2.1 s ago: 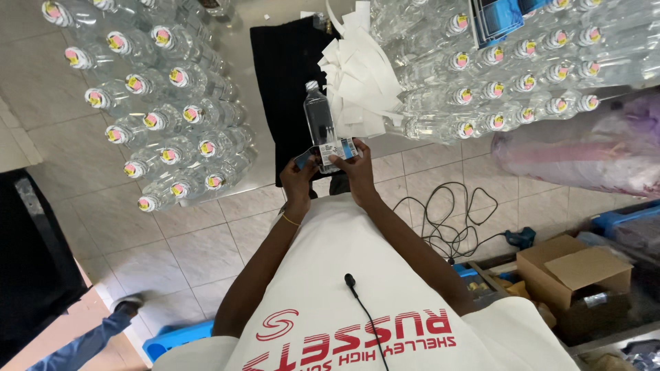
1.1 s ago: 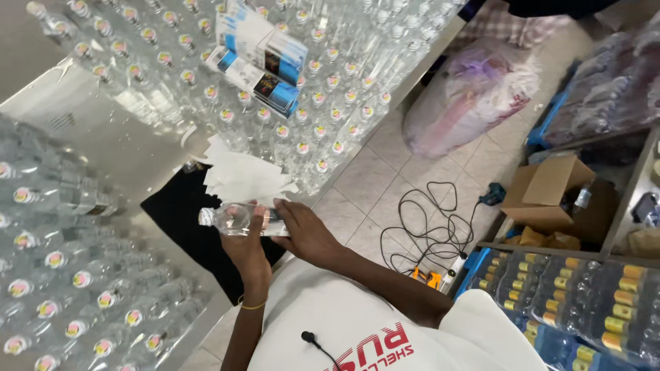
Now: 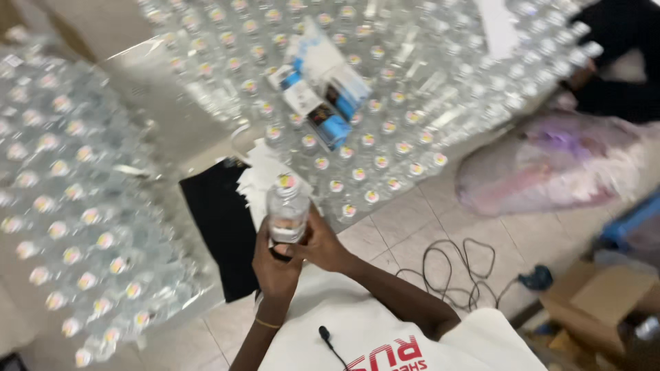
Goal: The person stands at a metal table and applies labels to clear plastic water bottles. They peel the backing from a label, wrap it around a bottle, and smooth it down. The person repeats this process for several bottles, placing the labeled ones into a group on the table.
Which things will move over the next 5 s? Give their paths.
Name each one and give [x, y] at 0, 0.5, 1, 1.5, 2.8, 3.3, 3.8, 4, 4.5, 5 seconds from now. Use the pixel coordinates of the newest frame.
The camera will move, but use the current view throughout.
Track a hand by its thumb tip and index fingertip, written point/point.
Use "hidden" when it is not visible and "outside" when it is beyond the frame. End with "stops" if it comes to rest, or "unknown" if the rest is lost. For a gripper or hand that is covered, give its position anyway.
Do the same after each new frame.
clear plastic water bottle: [288, 213] [209, 208] [136, 181] [128, 183] stops
blue, black and white label: [286, 239] [216, 224] hidden hidden hidden hidden hidden hidden hidden hidden
clear plastic water bottle: hidden hidden hidden hidden [269, 148] [225, 161] [251, 233] [252, 241] [189, 283] [189, 283]
blue, black and white label: hidden hidden hidden hidden [305, 100] [306, 104] [301, 149] [264, 213] [266, 226] [257, 241]
left hand: [300, 242]/[267, 217] [246, 241]/[184, 234] [250, 261]/[221, 243] [248, 262]/[227, 240] [288, 151]/[256, 126] [212, 171]/[182, 169] [256, 205]/[233, 200] [262, 204]/[237, 200] [219, 221]/[229, 208] [248, 247]/[247, 238]
right hand: [277, 250]/[286, 196] [216, 231]/[220, 204] [148, 194]/[146, 167] [208, 208]/[201, 196] [326, 149]/[320, 133] [326, 152]/[320, 145] [340, 170]/[339, 167] [314, 224]/[317, 216] [307, 243]/[309, 233] [260, 256]/[257, 239]

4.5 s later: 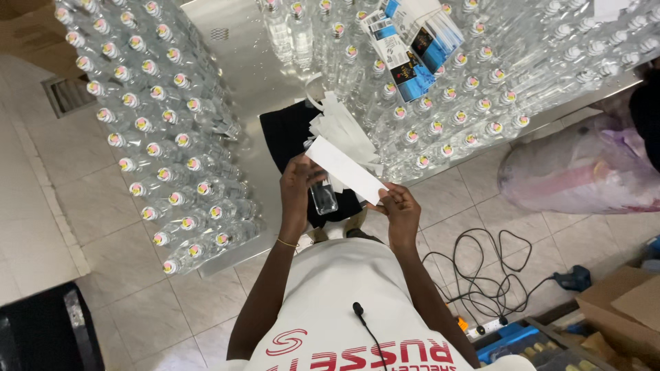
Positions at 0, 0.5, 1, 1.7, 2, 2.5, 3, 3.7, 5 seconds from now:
blue, black and white label: [346, 170] [350, 175] [365, 181] [341, 157] [372, 184] [386, 173] [384, 180] [359, 178] [329, 167]
left hand: [306, 160]/[312, 151] [339, 181]/[337, 174] [351, 179]/[350, 172] [319, 161]/[314, 151] [360, 173]/[351, 147] [339, 172]/[348, 166] [381, 179]/[387, 169] [348, 155]/[354, 158] [332, 176]/[329, 182]
right hand: [382, 192]/[383, 183] [350, 190]/[354, 172] [359, 188]/[361, 172] [396, 177]/[395, 181] [420, 172]/[420, 157] [413, 174]/[409, 171] [392, 187]/[386, 180] [389, 196]/[386, 188] [350, 170]/[341, 151]

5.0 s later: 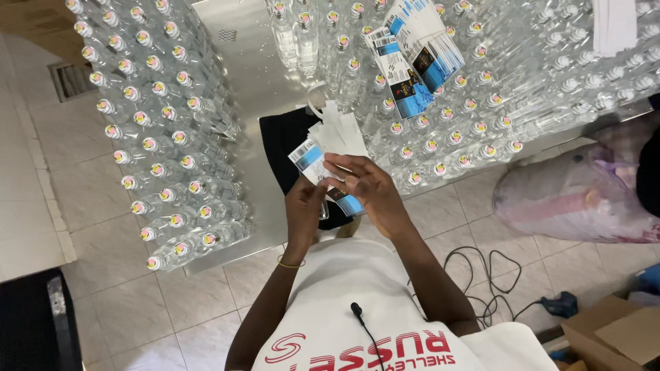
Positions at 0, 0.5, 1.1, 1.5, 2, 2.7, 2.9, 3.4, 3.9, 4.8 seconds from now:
clear plastic water bottle: [321, 204] [321, 204] [321, 204] [321, 204] [321, 204] [321, 204] [321, 204] [321, 204] [310, 183] [330, 183]
blue, black and white label: [323, 175] [333, 194] [315, 203] [318, 206] [316, 205] [316, 206] [316, 206] [316, 207] [314, 206] [348, 198]
left hand: [326, 183]/[323, 189] [334, 192]/[336, 181] [312, 209]/[317, 212] [309, 206]/[307, 213] [309, 206]/[306, 214] [307, 204]/[306, 213] [308, 206]/[306, 212] [309, 208]/[307, 213] [309, 208]/[307, 212] [339, 185]/[309, 165]
right hand: [343, 180]/[336, 160] [344, 193]/[347, 178] [333, 198]/[337, 204] [332, 201]/[336, 207] [330, 201]/[332, 207] [330, 202]/[333, 207] [330, 203]/[332, 207] [327, 204]/[330, 208] [318, 205]/[340, 192] [341, 214]/[359, 183]

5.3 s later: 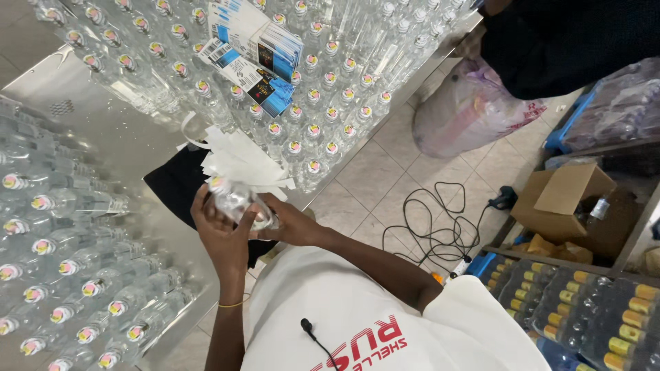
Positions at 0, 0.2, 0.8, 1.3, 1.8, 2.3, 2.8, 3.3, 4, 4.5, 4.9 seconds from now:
clear plastic water bottle: [241, 203] [259, 176] [249, 211] [237, 231] [228, 234] [142, 210] [117, 218] [111, 218] stops
blue, black and white label: [258, 218] [242, 215] [242, 242] [234, 255] [231, 258] [152, 222] [133, 224] hidden hidden hidden hidden
clear plastic water bottle: hidden hidden hidden hidden hidden hidden hidden hidden [216, 108] [197, 209] [252, 232]
blue, black and white label: hidden hidden hidden hidden hidden hidden hidden [240, 75] [248, 67] [230, 156] [231, 206]
left hand: [258, 207]/[204, 188] [239, 234]/[210, 216] [248, 237]/[221, 217] [255, 246]/[217, 228] [251, 251]/[214, 237] [248, 273]/[220, 264] [224, 266]/[207, 258] [175, 215]/[210, 181] [227, 104]/[196, 98] [184, 194]/[169, 199] [234, 200]/[228, 214]
right hand: [254, 235]/[250, 197] [251, 214]/[257, 185] [241, 246]/[240, 209] [236, 257]/[236, 199] [228, 263]/[221, 224] [146, 228]/[139, 196] [125, 235]/[117, 197] [204, 206]/[190, 168] [281, 109]/[270, 102] [288, 148]/[282, 138] [273, 180]/[263, 174]

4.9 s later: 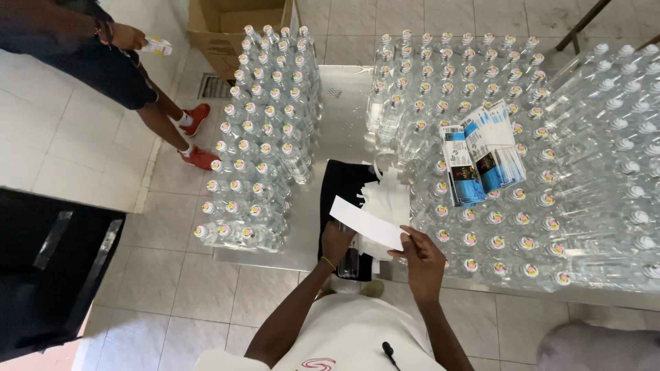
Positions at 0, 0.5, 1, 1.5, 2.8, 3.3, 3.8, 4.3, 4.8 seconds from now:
blue, black and white label: [368, 224] [360, 218] [336, 225] [315, 224] [338, 232] [335, 229] [326, 236] [321, 229] [309, 228]
left hand: [359, 222]/[345, 226] [329, 210]/[347, 212] [329, 218]/[328, 228] [317, 225]/[318, 227] [342, 230]/[345, 227] [333, 229]/[336, 232] [318, 218]/[317, 220] [313, 222]/[310, 213] [318, 238]/[316, 211]
right hand: [406, 237]/[404, 227] [391, 236]/[392, 227] [348, 239]/[358, 221] [316, 235]/[318, 212] [350, 232]/[345, 223] [366, 228]/[368, 228] [366, 226]/[377, 210] [346, 226]/[346, 223] [329, 228]/[330, 224]

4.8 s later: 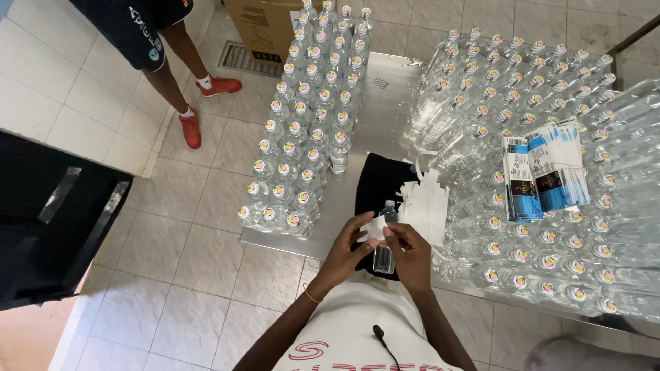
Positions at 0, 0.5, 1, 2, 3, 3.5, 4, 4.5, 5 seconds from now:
blue, black and white label: [373, 230] [365, 240] [366, 254] [324, 277] [362, 283] [416, 340] outside [516, 350] [463, 288]
white and yellow lemon water bottle: [183, 14] [183, 14] [183, 14] [183, 14] [357, 176] outside outside outside hidden
left hand: [376, 240]/[372, 211] [356, 225]/[368, 218] [349, 231]/[358, 227] [307, 260]/[322, 259] [362, 260]/[371, 263] [428, 314]/[427, 324] outside [512, 332]/[516, 328] [465, 279]/[471, 275]
right hand: [386, 231]/[385, 226] [364, 234]/[362, 226] [366, 227]/[351, 217] [205, 120]/[218, 65] [345, 212]/[374, 174] [476, 370]/[492, 363] outside outside [464, 294]/[466, 288]

